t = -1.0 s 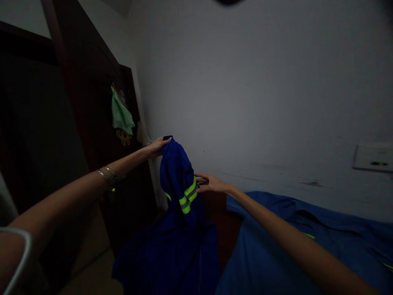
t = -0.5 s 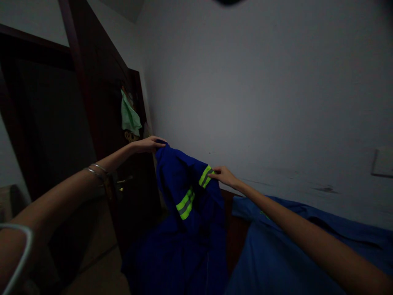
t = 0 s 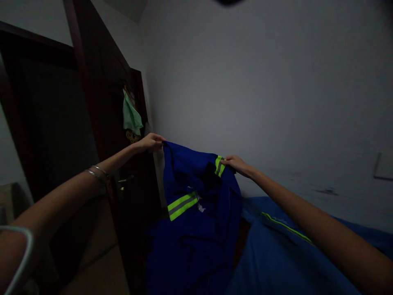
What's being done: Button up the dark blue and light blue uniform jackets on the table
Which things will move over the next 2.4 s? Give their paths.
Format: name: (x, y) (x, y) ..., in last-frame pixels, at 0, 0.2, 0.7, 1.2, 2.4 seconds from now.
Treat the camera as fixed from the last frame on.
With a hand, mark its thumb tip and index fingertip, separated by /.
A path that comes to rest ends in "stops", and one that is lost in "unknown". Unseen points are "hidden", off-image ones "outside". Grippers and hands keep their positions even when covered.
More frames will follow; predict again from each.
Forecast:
dark blue jacket with reflective stripes: (195, 217) (196, 221) (197, 226) (202, 220) (194, 200)
left hand: (165, 145)/(168, 144) (174, 144)/(175, 143) (191, 142)/(191, 141) (187, 150)/(180, 157) (154, 136)/(155, 136)
right hand: (220, 162)/(222, 166) (221, 173)/(217, 167) (201, 179)/(199, 173) (211, 150)/(209, 152) (238, 128)/(238, 128)

